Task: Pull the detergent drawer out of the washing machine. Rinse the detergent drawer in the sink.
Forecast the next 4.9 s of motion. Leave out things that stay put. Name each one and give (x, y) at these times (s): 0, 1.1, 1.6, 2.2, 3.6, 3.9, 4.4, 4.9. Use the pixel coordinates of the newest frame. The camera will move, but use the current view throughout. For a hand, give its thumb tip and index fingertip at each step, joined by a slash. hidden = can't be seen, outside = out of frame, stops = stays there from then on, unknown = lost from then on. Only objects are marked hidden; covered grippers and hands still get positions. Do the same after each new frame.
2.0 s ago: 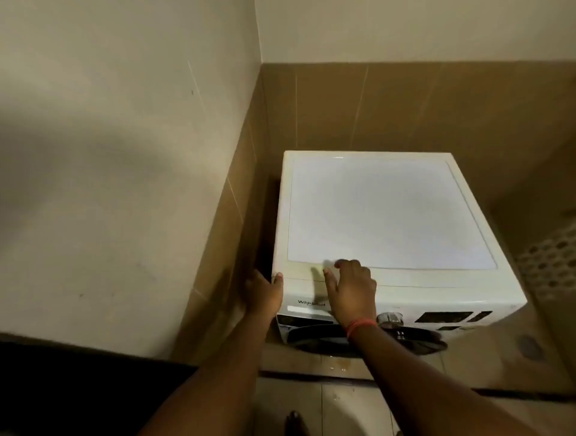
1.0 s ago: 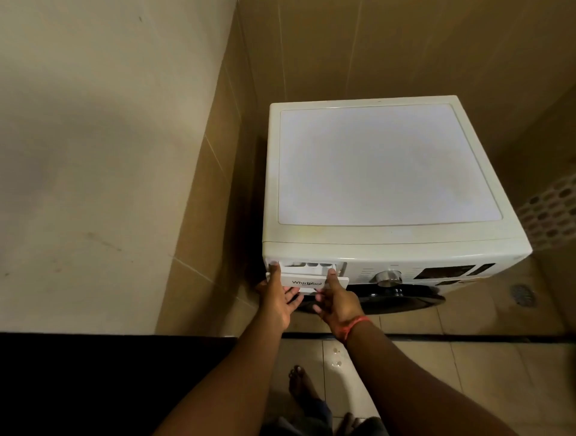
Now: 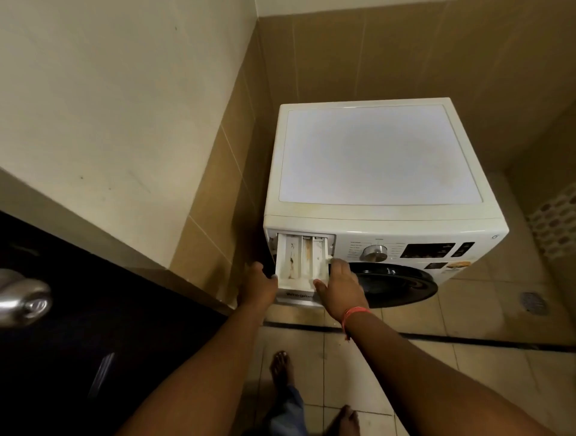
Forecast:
white detergent drawer: (301, 265) (294, 261) (304, 298) outside outside outside outside outside
left hand: (275, 275)/(262, 266) (279, 272)/(280, 255) (286, 317)/(286, 299) (518, 376)/(525, 352) outside outside outside outside
right hand: (314, 281)/(329, 261) (294, 269)/(306, 244) (326, 311)/(328, 282) outside outside outside outside outside

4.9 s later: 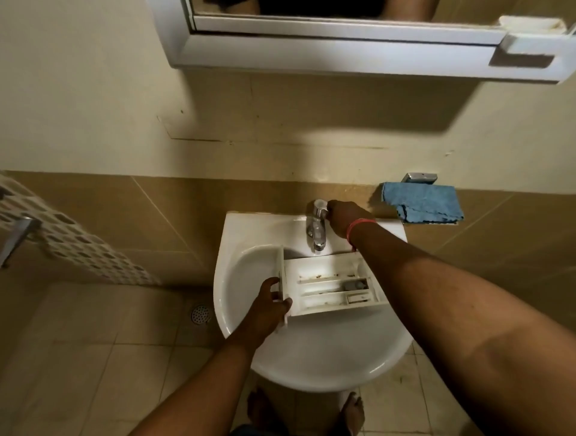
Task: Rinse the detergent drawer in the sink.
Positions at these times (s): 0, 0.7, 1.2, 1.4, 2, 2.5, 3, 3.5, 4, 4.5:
right hand: (329, 213)/(325, 215) (297, 258)/(291, 254) (301, 297)/(300, 286) (326, 302)/(339, 288) (325, 298)/(322, 284) (312, 302)/(305, 281) (301, 293)/(300, 277) (314, 273)/(313, 270) (295, 267)/(288, 253) (295, 295)/(297, 283)

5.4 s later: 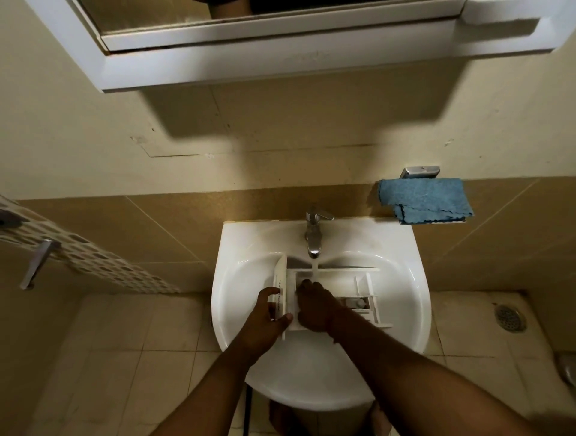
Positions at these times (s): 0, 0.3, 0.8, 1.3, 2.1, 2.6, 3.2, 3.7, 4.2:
white detergent drawer: (331, 293) (316, 298) (322, 299) (320, 304) (316, 293) (333, 290) (324, 299) stops
right hand: (297, 312)/(297, 290) (313, 317)/(319, 284) (329, 282)/(333, 281) (310, 264)/(310, 269) (310, 295)/(316, 292) (304, 297)/(304, 296) (338, 287)/(334, 266) (353, 296)/(359, 268) (288, 313)/(281, 283)

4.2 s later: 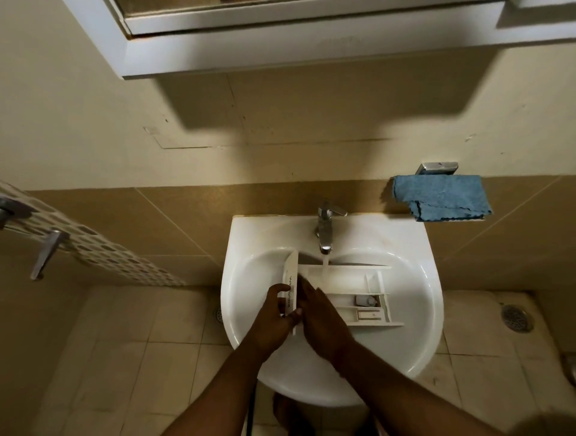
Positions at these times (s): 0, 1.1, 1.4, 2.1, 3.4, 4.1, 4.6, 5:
white detergent drawer: (337, 294) (335, 292) (339, 293) (338, 296) (339, 295) (318, 297) (299, 294) (287, 315)
left hand: (302, 308)/(291, 286) (302, 309)/(291, 287) (302, 308)/(290, 285) (301, 308)/(291, 286) (302, 309)/(291, 288) (285, 312)/(276, 292) (277, 327)/(260, 299) (277, 360)/(247, 339)
right hand: (298, 309)/(292, 278) (330, 321)/(316, 308) (312, 315)/(308, 300) (302, 312)/(294, 293) (313, 340)/(311, 312) (361, 315)/(368, 303) (308, 310)/(299, 327) (299, 337)/(293, 333)

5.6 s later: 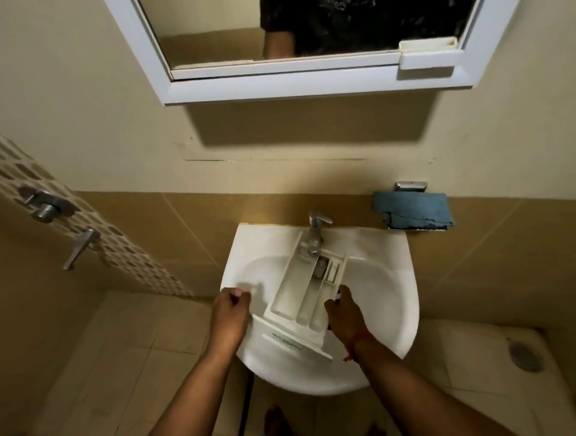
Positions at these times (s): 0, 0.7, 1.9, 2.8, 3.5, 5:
white detergent drawer: (304, 291) (301, 281) (299, 278) (298, 293) (294, 293) (321, 286)
left hand: (246, 291)/(247, 302) (288, 295)/(286, 279) (289, 294)/(287, 276) (277, 302)/(277, 298) (280, 307)/(282, 297) (303, 301)/(311, 288)
right hand: (329, 301)/(332, 293) (324, 295)/(318, 281) (309, 271)/(311, 257) (326, 283)/(325, 267) (297, 284)/(307, 262) (342, 297)/(342, 271)

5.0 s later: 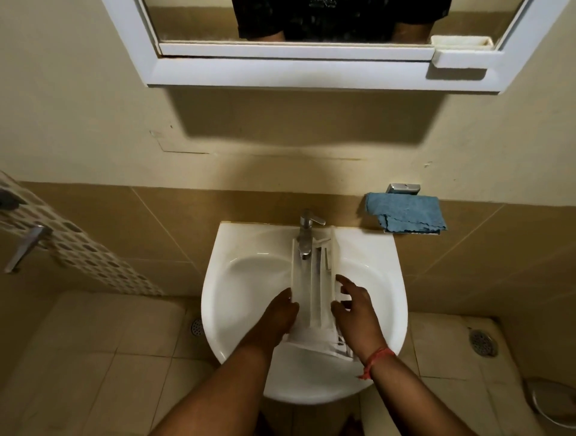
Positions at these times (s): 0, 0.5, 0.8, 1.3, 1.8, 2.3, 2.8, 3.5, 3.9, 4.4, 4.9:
white detergent drawer: (314, 291) (308, 285) (303, 287) (299, 289) (290, 288) (297, 285) (299, 297) (318, 325) (313, 328) (287, 297) (303, 292)
left hand: (295, 306)/(301, 292) (279, 294)/(282, 289) (273, 286)/(273, 281) (282, 289)/(277, 287) (273, 295)/(266, 296) (276, 291)/(268, 292) (276, 307)/(268, 309) (285, 325)/(282, 329) (290, 323)/(295, 327) (300, 324)/(301, 319) (250, 293)/(262, 305)
right hand: (337, 302)/(337, 275) (330, 306)/(335, 278) (325, 303)/(329, 279) (309, 261)/(304, 258) (305, 264)/(295, 257) (313, 327)/(314, 329) (327, 325)/(325, 311) (351, 286)/(338, 307) (349, 285)/(347, 291) (324, 289)/(345, 268) (344, 300)/(363, 261)

